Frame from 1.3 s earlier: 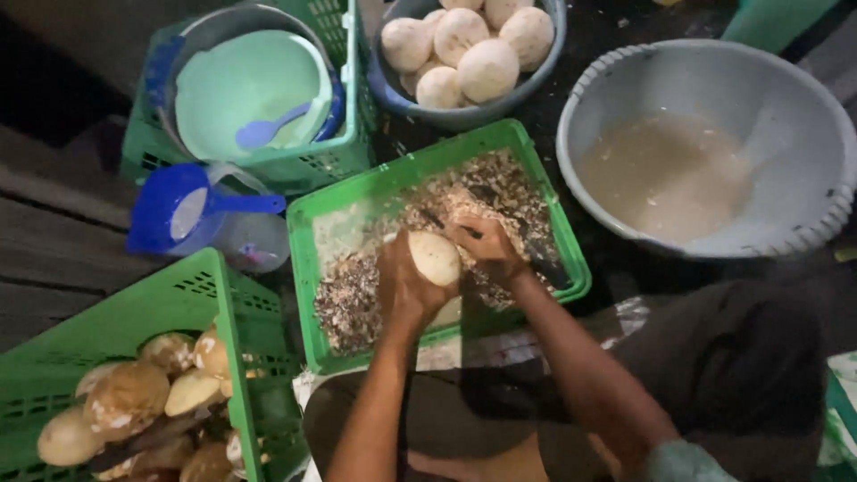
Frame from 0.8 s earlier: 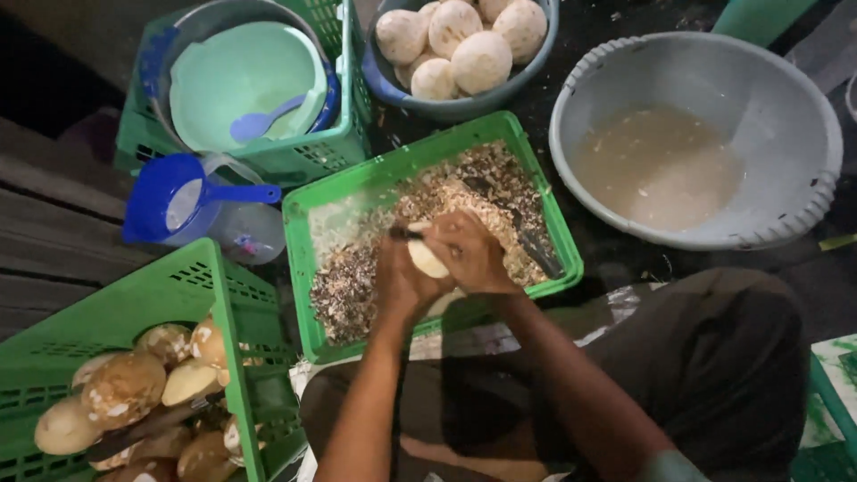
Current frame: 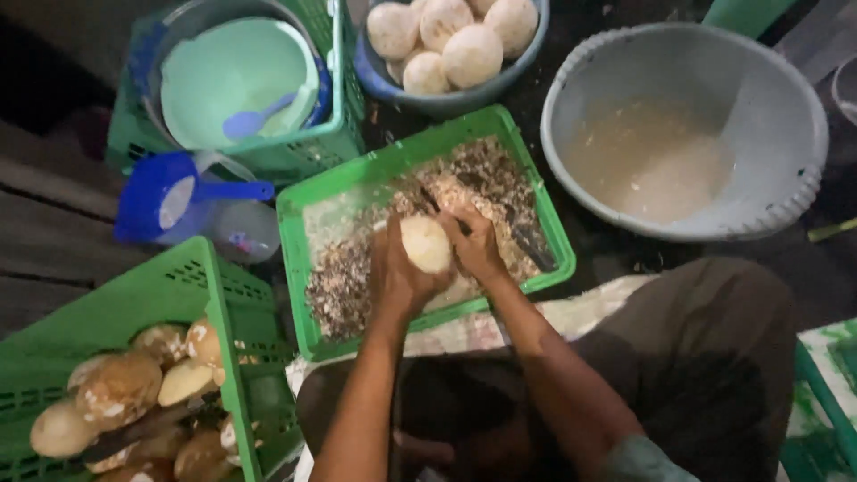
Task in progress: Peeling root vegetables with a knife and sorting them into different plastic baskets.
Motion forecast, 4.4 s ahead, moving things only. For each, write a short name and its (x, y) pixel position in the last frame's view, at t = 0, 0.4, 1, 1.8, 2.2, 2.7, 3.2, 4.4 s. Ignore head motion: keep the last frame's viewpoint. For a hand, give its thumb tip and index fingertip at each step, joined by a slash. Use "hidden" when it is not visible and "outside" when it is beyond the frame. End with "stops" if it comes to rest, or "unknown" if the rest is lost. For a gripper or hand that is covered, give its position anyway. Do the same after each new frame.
pale round root vegetable: (424, 244) (424, 226) (427, 247) (422, 255) (421, 251) (418, 256) (413, 249) (427, 241)
small dark peeling knife: (438, 208) (450, 209) (451, 224) (477, 203) (465, 196) (470, 197) hidden hidden
left hand: (453, 273)/(399, 215) (448, 263)/(398, 209) (441, 262)/(397, 209) (396, 287)/(417, 223) (432, 276)/(404, 218) (442, 284)/(398, 225) (449, 278)/(408, 228) (456, 281)/(403, 232)
right hand: (436, 218)/(436, 217) (447, 236)/(449, 239) (461, 244)/(463, 224) (480, 209)/(482, 207) (465, 208)/(464, 211) (469, 209)/(466, 211) (415, 236)/(419, 230) (440, 232)/(442, 233)

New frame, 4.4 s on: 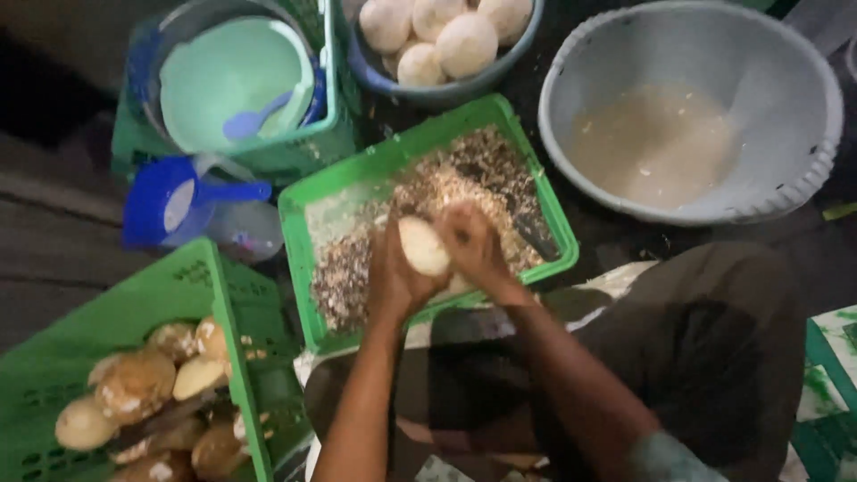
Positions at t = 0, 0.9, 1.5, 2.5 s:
left hand: (453, 285)/(399, 238) (445, 260)/(390, 224) (404, 263)/(398, 226) (448, 281)/(409, 233)
right hand: (434, 237)/(436, 238) (435, 238)/(434, 234) (426, 224)/(427, 220) (434, 225)/(434, 237)

